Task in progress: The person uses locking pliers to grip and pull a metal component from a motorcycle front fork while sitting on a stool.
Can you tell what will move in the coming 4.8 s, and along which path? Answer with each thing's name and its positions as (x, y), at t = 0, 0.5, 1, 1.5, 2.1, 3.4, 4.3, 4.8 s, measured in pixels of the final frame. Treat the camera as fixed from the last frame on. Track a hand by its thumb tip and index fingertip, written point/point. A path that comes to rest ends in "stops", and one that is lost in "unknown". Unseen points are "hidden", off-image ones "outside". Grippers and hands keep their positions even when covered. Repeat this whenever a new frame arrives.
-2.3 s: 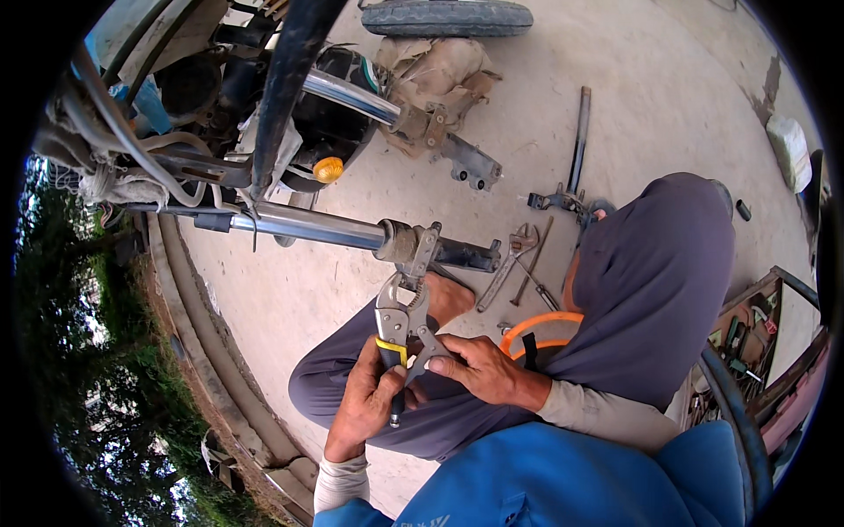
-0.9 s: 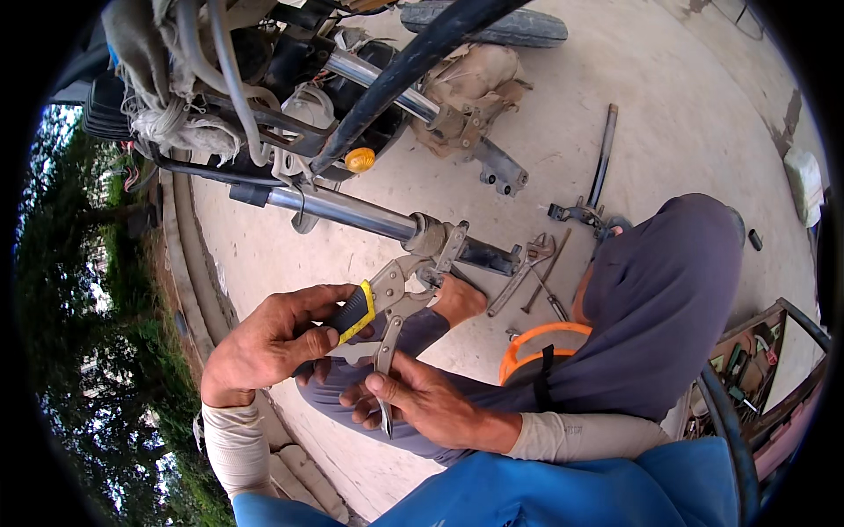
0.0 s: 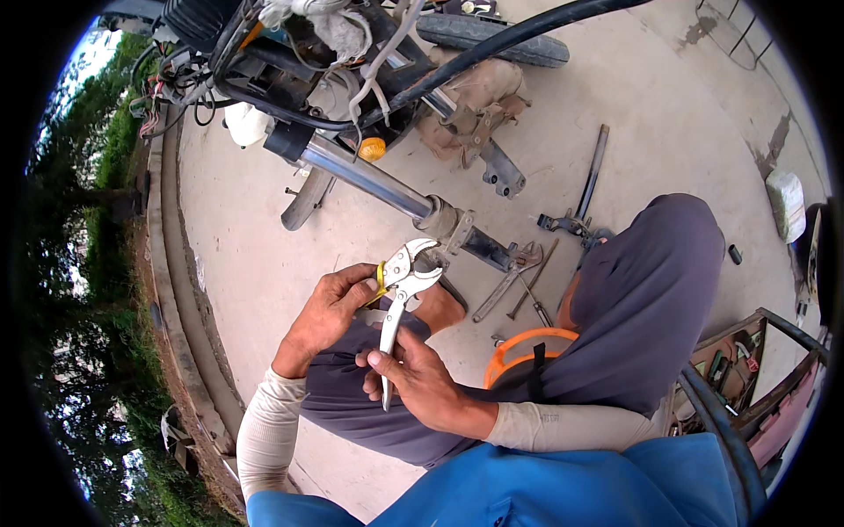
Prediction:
locking pliers with yellow and black handle: (394, 287) (416, 278) (415, 279) (423, 273) (428, 281) (467, 309) (459, 325) (458, 327)
left hand: (371, 286)/(381, 277) (396, 272)/(403, 266) (408, 292)/(403, 280) (419, 302)/(413, 268) (437, 310)/(423, 283) (457, 306)/(483, 294) (443, 302)/(468, 322) (440, 307)/(472, 315)
right hand: (371, 352)/(365, 334) (363, 342)/(370, 324) (354, 358)/(380, 316) (367, 336)/(388, 288) (397, 356)/(405, 316) (444, 380)/(460, 344) (435, 364)/(450, 341) (450, 374)/(449, 357)

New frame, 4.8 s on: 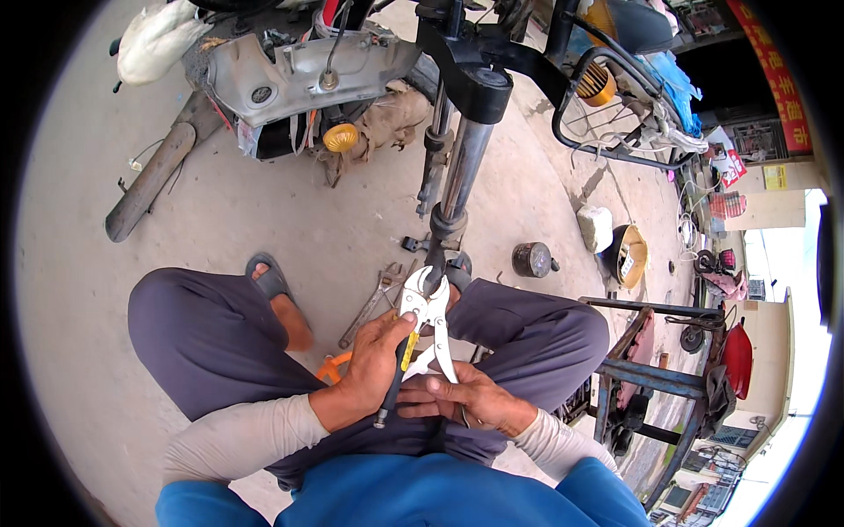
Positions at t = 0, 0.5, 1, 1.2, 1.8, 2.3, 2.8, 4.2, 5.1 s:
locking pliers with yellow and black handle: (422, 335) (434, 323) (439, 328) (441, 327) (448, 330) (461, 346) (458, 341) (458, 327) (451, 328)
left hand: (410, 317)/(430, 321) (419, 305)/(438, 306) (422, 316)/(441, 316) (431, 317)/(434, 334) (493, 202)/(484, 201) (475, 173)/(457, 204) (474, 175)/(461, 202) (451, 377)/(432, 335) (420, 380)/(417, 352)
right hand: (431, 381)/(404, 371) (447, 367)/(415, 352) (431, 365)/(412, 353) (429, 363)/(416, 365) (433, 361)/(426, 365) (463, 368)/(435, 372) (461, 373)/(426, 367) (435, 365)/(436, 345) (447, 370)/(437, 358)

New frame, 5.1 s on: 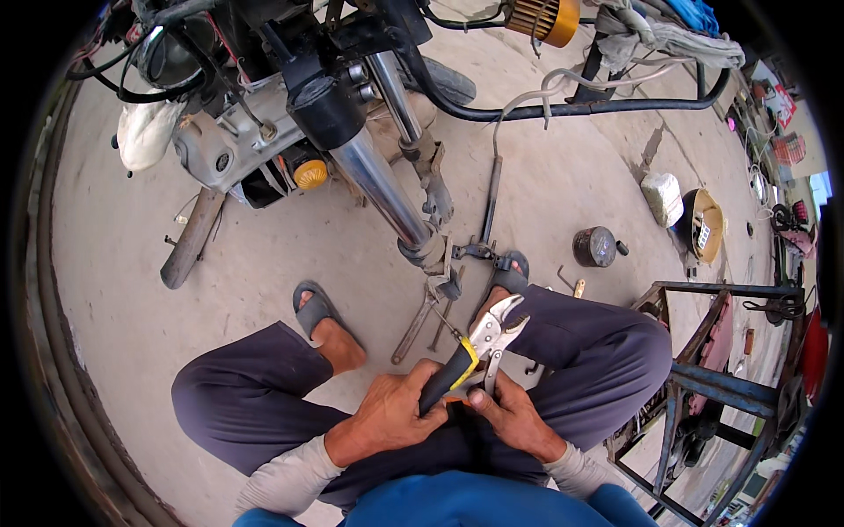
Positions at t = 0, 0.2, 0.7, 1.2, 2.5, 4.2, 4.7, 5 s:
locking pliers with yellow and black handle: (479, 348) (488, 365) (467, 368) (451, 364) (503, 355) (416, 365) (382, 369) (371, 363)
left hand: (441, 406)/(437, 378) (453, 419)/(445, 387) (461, 445)/(435, 408) (413, 446)/(408, 400) (441, 351)/(392, 300) (426, 376)/(415, 341) (406, 376)/(395, 362) (392, 373)/(381, 361)
right hand: (470, 396)/(471, 378) (467, 402)/(478, 347) (423, 415)/(455, 342) (462, 394)/(446, 351) (515, 400)/(476, 340) (415, 415)/(432, 342) (392, 410)/(418, 339) (373, 415)/(411, 334)

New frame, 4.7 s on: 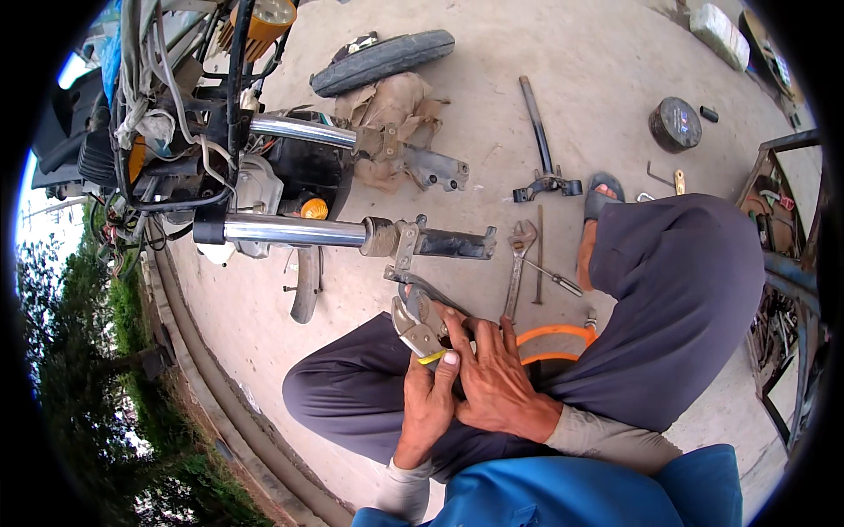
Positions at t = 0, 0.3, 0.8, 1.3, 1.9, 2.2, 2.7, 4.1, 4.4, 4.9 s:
locking pliers with yellow and black handle: (430, 348) (413, 346) (382, 339) (353, 317) (351, 310) (363, 315) (354, 319) (398, 323) (395, 329) (417, 347)
left hand: (451, 351)/(451, 338) (430, 351)/(432, 340) (377, 347)/(388, 341) (347, 341)/(353, 322) (343, 337)/(339, 297) (355, 344)/(345, 303) (349, 351)/(336, 312) (409, 345)/(397, 335) (404, 354)/(400, 343) (432, 353)/(424, 342)
right hand: (453, 384)/(455, 312) (431, 392)/(442, 310) (413, 399)/(422, 346) (369, 382)/(372, 392) (361, 376)/(358, 387) (383, 368)/(378, 382) (377, 375)/(375, 395) (441, 342)/(442, 324) (439, 348)/(450, 341) (457, 351)/(455, 319)

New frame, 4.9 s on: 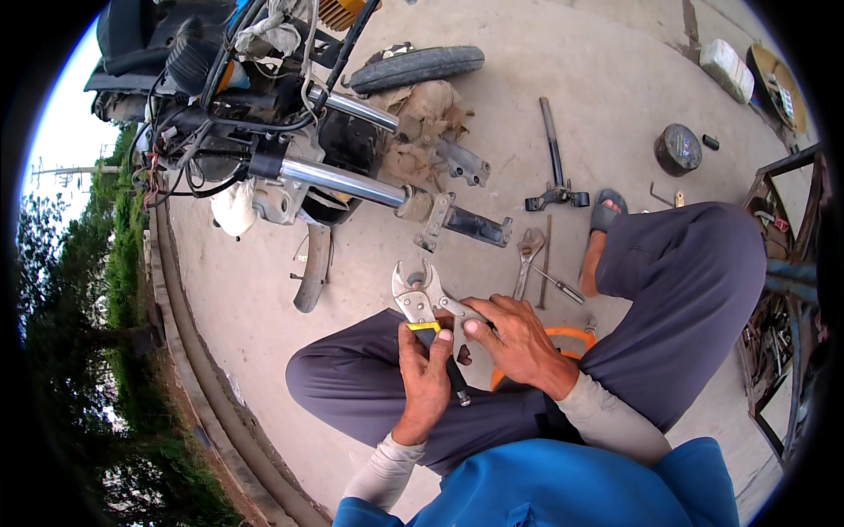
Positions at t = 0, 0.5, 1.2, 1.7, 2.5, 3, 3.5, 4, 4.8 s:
locking pliers with yellow and black handle: (430, 323) (469, 315) (504, 270) (490, 241) (500, 240) (511, 236) (511, 243) (525, 240) (516, 244)
left hand: (445, 329)/(437, 320) (469, 326)/(471, 312) (517, 295)/(512, 261) (504, 258)/(511, 234) (509, 228)/(512, 227) (535, 234)/(536, 233) (540, 239)/(531, 232) (540, 248)/(537, 231) (467, 234)/(475, 229)
right hand: (470, 328)/(468, 300) (473, 398)/(485, 307) (531, 341)/(503, 290) (526, 305)/(501, 264) (540, 318)/(532, 259) (546, 305)/(544, 263) (536, 306)/(520, 257) (552, 304)/(531, 260) (549, 318)/(522, 258)

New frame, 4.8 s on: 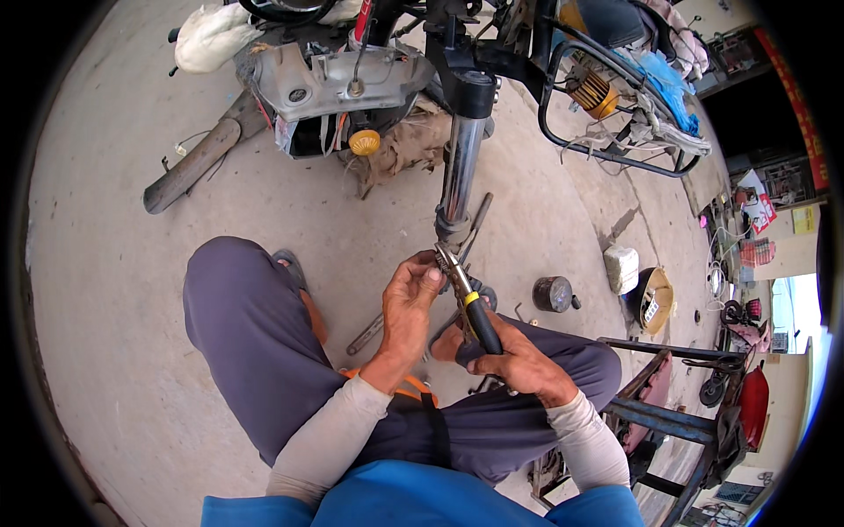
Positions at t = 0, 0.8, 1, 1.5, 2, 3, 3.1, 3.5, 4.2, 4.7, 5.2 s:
locking pliers with yellow and black handle: (470, 300) (453, 294) (451, 295) (438, 302) (430, 309) (430, 312) (430, 313) (431, 312) (469, 302) (501, 297) (504, 294)
left hand: (436, 269)/(437, 267) (487, 300)/(476, 297) (474, 302)/(467, 300) (480, 312)/(471, 303) (460, 330)/(462, 310) (462, 335)/(457, 309) (464, 335)/(457, 310) (462, 333)/(462, 305) (502, 327)/(470, 312) (525, 339)/(490, 300) (540, 325)/(505, 300)
right hand: (474, 368)/(462, 312) (446, 356)/(466, 299) (443, 362)/(486, 295) (435, 377)/(465, 304) (429, 378)/(461, 305) (439, 373)/(461, 308) (437, 372)/(459, 308) (435, 371)/(465, 304) (469, 382)/(466, 328) (521, 369)/(504, 318) (523, 356)/(504, 308)

